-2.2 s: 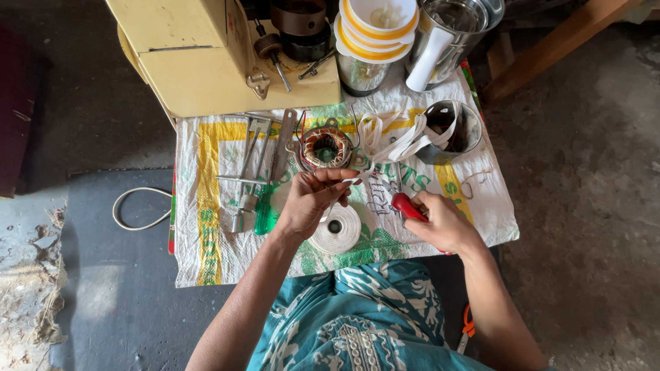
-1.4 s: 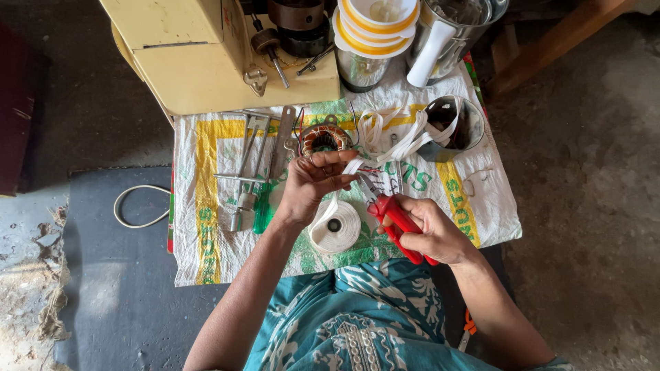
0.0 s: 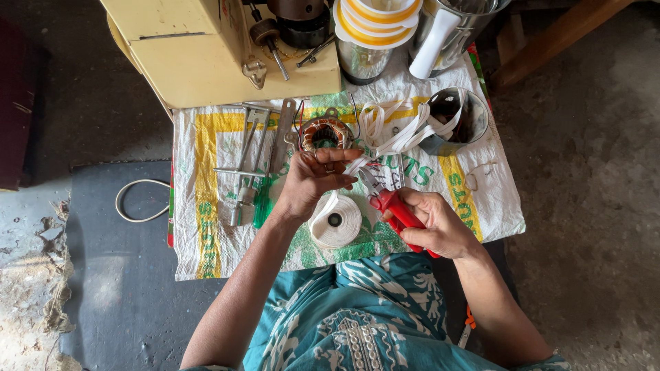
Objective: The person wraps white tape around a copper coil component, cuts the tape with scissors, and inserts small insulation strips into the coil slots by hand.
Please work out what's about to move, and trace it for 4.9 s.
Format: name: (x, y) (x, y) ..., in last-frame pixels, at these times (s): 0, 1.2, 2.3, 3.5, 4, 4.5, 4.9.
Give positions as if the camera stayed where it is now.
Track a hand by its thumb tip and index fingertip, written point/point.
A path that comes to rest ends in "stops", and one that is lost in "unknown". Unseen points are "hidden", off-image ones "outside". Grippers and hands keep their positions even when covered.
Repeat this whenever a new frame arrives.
red-handled cutting pliers: (392, 205) (390, 197) (385, 188) (389, 198) (390, 204) stops
left hand: (350, 182)/(355, 155) (366, 183)/(378, 162) (375, 173)/(377, 123) (352, 167)/(357, 154) (353, 168)/(358, 158) (358, 169)/(362, 164) (360, 165)/(363, 165)
right hand: (405, 234)/(383, 208) (373, 210)/(374, 183) (356, 206)/(368, 199) (389, 217)/(385, 209) (394, 222)/(399, 190) (369, 176)/(377, 164) (370, 169)/(373, 168)

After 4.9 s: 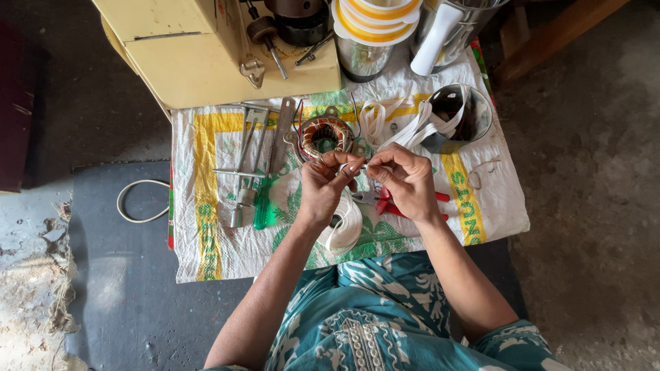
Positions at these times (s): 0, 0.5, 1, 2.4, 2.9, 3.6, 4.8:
long strip of white tape: (402, 133) (405, 131) (402, 129) (399, 124) (400, 123) (400, 124) (411, 155)
left hand: (358, 165)/(361, 165) (368, 183)/(366, 170) (365, 176)/(365, 170) (366, 176)/(365, 171) (361, 170)/(357, 176) (334, 168)/(336, 174) (357, 254)/(345, 266)
right hand: (368, 169)/(371, 168) (376, 173)/(376, 170) (372, 170)/(377, 169) (372, 157)/(378, 160) (383, 154)/(385, 160) (385, 167)/(378, 157) (385, 248)/(397, 252)

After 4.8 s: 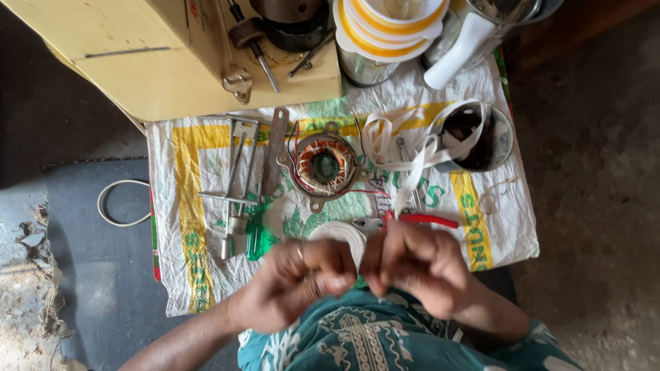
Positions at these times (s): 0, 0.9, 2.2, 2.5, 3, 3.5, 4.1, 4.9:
orange-handled scissors: (474, 309) (474, 309) (515, 338) (635, 276) (360, 229) (365, 217) (391, 222) (404, 233)
long strip of white tape: (412, 165) (373, 154) (418, 169) (402, 157) (393, 140) (399, 131) (388, 135) (382, 137)
left hand: (349, 282)/(335, 295) (357, 175)/(352, 173) (358, 195)/(364, 194) (351, 185)/(355, 194) (345, 167)/(353, 170) (350, 156)/(363, 159) (346, 162)/(347, 158) (342, 184)/(351, 154)
right hand: (381, 275)/(394, 277) (386, 138)/(385, 133) (483, 317)/(522, 331) (614, 295)/outside (370, 243)/(381, 236) (402, 235)/(372, 215) (388, 267)/(396, 211) (440, 282)/(405, 223)

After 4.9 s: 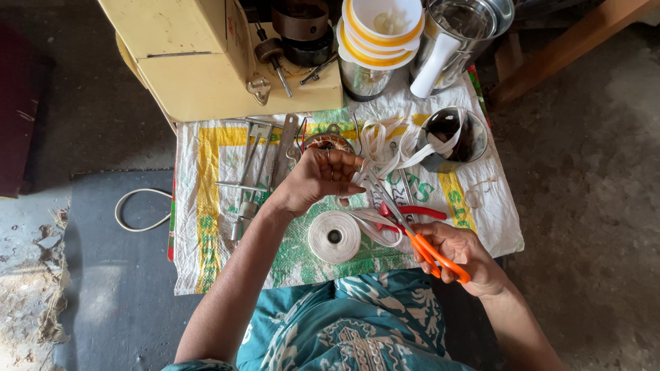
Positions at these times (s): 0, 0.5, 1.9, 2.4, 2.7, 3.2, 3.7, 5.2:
orange-handled scissors: (409, 232) (404, 231) (403, 225) (401, 224) (399, 222) (405, 224) (406, 227) (427, 199)
long strip of white tape: (390, 153) (400, 155) (401, 154) (400, 152) (400, 151) (403, 153) (405, 151) (384, 148)
left hand: (354, 192)/(363, 167) (359, 197)/(372, 176) (360, 194)/(369, 179) (361, 198)/(370, 187) (362, 198)/(371, 187) (361, 192)/(373, 167) (368, 195)/(371, 188) (356, 208)/(359, 183)
right hand: (444, 281)/(411, 231) (439, 277)/(402, 231) (433, 268)/(405, 227) (431, 267)/(403, 225) (426, 267)/(404, 224) (434, 268)/(408, 226) (442, 268)/(408, 229) (427, 228)/(433, 196)

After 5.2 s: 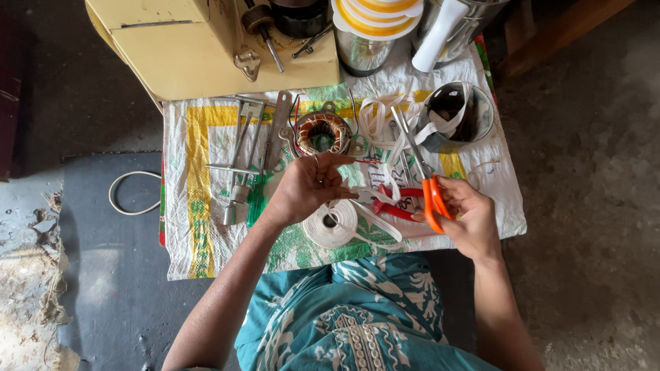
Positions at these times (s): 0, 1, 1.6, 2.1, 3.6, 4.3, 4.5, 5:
orange-handled scissors: (426, 182) (429, 164) (426, 150) (432, 171) stops
roll of white tape: (331, 222) (296, 195) (210, 115) (207, 126) stops
long strip of white tape: (392, 144) (392, 144) (392, 144) (384, 119) (299, 289) (208, 174) (202, 154) (266, 167)
left hand: (351, 192)/(355, 165) (336, 221)/(312, 170) (248, 115)/(209, 95) (356, 162)/(349, 135) outside/(80, 359) (51, 55)/(81, 80) outside/(37, 100) (171, 139)/(120, 126)
right hand: (426, 211)/(433, 178) (440, 186)/(447, 155) (418, 150)/(435, 130) (452, 100)/(491, 88) (441, 115)/(453, 103) (340, 266)/(317, 247) (404, 188)/(400, 157) (396, 158)/(391, 156)

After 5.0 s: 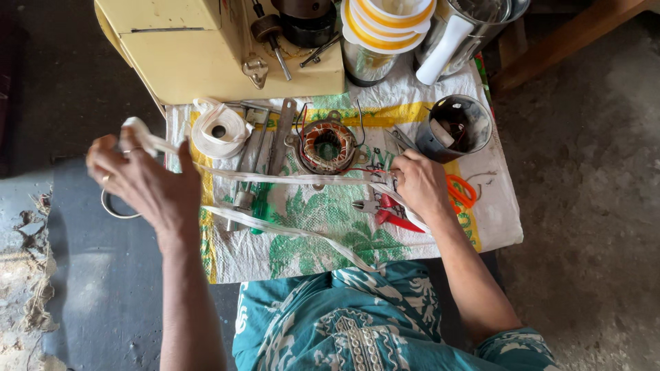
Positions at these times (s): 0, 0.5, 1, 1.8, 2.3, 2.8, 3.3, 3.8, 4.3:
orange-handled scissors: (445, 180) (445, 180) (445, 180) (437, 205) (433, 211) (362, 229) (290, 241) (400, 213) (421, 181)
long strip of white tape: (284, 179) (330, 182) (341, 187) (343, 186) (342, 185) (347, 191) (379, 188) (403, 206) (432, 228)
left hand: (181, 146)/(132, 132) (288, 168)/(265, 138) (285, 191)/(290, 174) (434, 220)/(407, 208) (427, 213)/(415, 187) (310, 223)/(329, 212) (240, 240)/(258, 226) (366, 208)/(378, 194) (409, 183)/(406, 165)
right hand: (401, 170)/(395, 168) (443, 160)/(445, 162) (469, 132)/(479, 135) (491, 93)/(493, 95) (474, 89)/(477, 92) (510, 55)/(512, 58) (610, 52)/(608, 58) unknown

